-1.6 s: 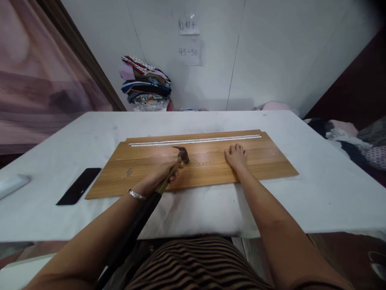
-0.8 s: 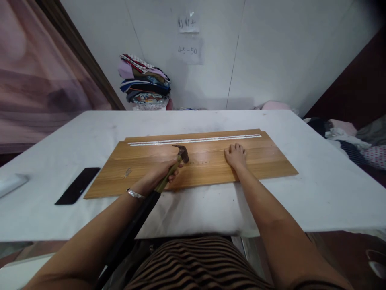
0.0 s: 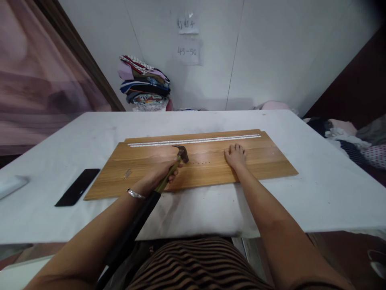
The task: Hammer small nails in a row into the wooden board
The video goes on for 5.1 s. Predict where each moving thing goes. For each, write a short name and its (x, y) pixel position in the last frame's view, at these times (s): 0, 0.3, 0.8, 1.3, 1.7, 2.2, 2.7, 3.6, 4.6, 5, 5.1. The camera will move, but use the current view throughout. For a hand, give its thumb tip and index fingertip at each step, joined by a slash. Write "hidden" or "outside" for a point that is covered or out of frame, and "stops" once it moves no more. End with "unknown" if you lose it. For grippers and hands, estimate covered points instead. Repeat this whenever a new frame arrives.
claw hammer with yellow and black handle: (158, 193) (157, 192) (157, 193) (156, 192) (156, 192) (157, 191) (180, 166) (209, 197) (203, 197) stops
left hand: (178, 157)/(181, 166) (178, 157)/(181, 166) (179, 157)/(181, 166) (178, 157)/(181, 167) (178, 157)/(181, 166) (180, 155)/(181, 164) (180, 132)/(185, 133) (170, 162)/(169, 158) stops
right hand: (226, 150)/(229, 149) (227, 150)/(229, 149) (227, 150)/(229, 149) (227, 150)/(230, 149) (227, 150)/(229, 149) (227, 150)/(229, 149) (223, 146)/(223, 145) (185, 173)/(194, 170) (185, 175)/(191, 171) stops

